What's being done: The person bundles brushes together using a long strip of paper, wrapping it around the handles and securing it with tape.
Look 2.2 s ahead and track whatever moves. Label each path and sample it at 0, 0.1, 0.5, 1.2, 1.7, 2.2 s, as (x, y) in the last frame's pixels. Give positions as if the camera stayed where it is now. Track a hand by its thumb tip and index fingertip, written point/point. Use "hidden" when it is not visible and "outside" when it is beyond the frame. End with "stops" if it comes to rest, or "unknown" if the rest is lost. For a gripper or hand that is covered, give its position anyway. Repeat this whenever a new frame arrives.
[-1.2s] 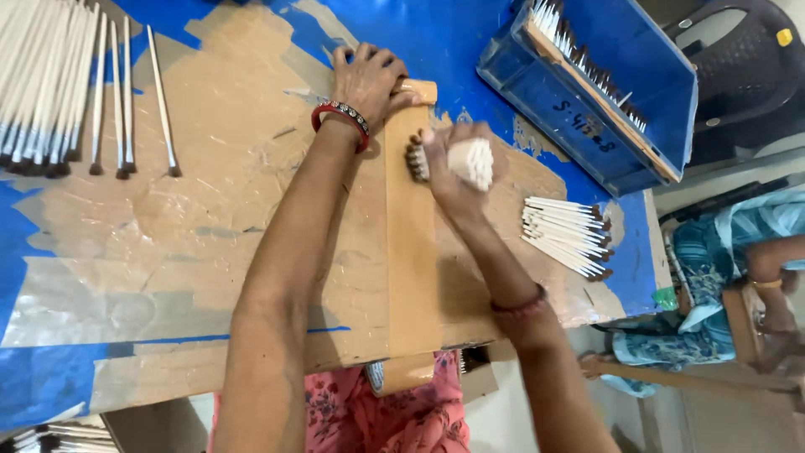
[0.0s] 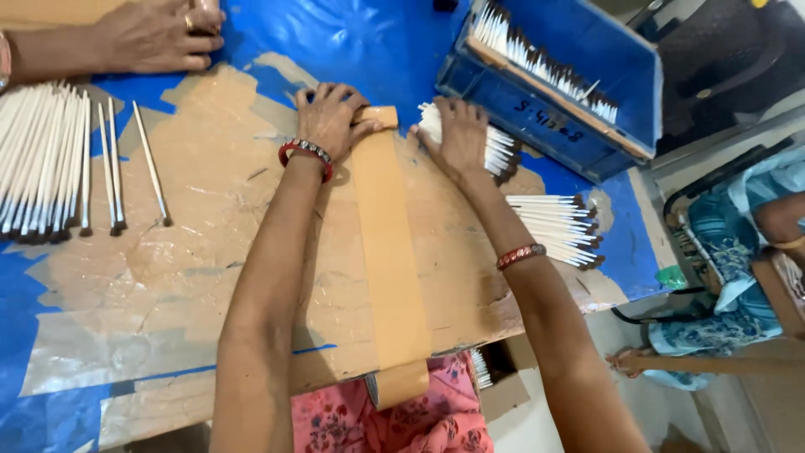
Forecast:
bundle of white-handled brushes: (468, 141) (474, 157) stops
long brown tape strip with rolled end: (389, 245) (387, 242) (383, 238) (387, 322) (408, 321) (438, 327)
left hand: (381, 125)/(366, 106) (382, 122)/(368, 102) (379, 119)/(364, 100) (375, 269)/(354, 238) (399, 337)/(396, 327) (409, 335)/(410, 324)
right hand: (416, 129)/(438, 100) (414, 141)/(425, 121) (403, 184)/(419, 175) (368, 231)/(377, 215) (392, 231)/(395, 219) (464, 351)/(440, 336)

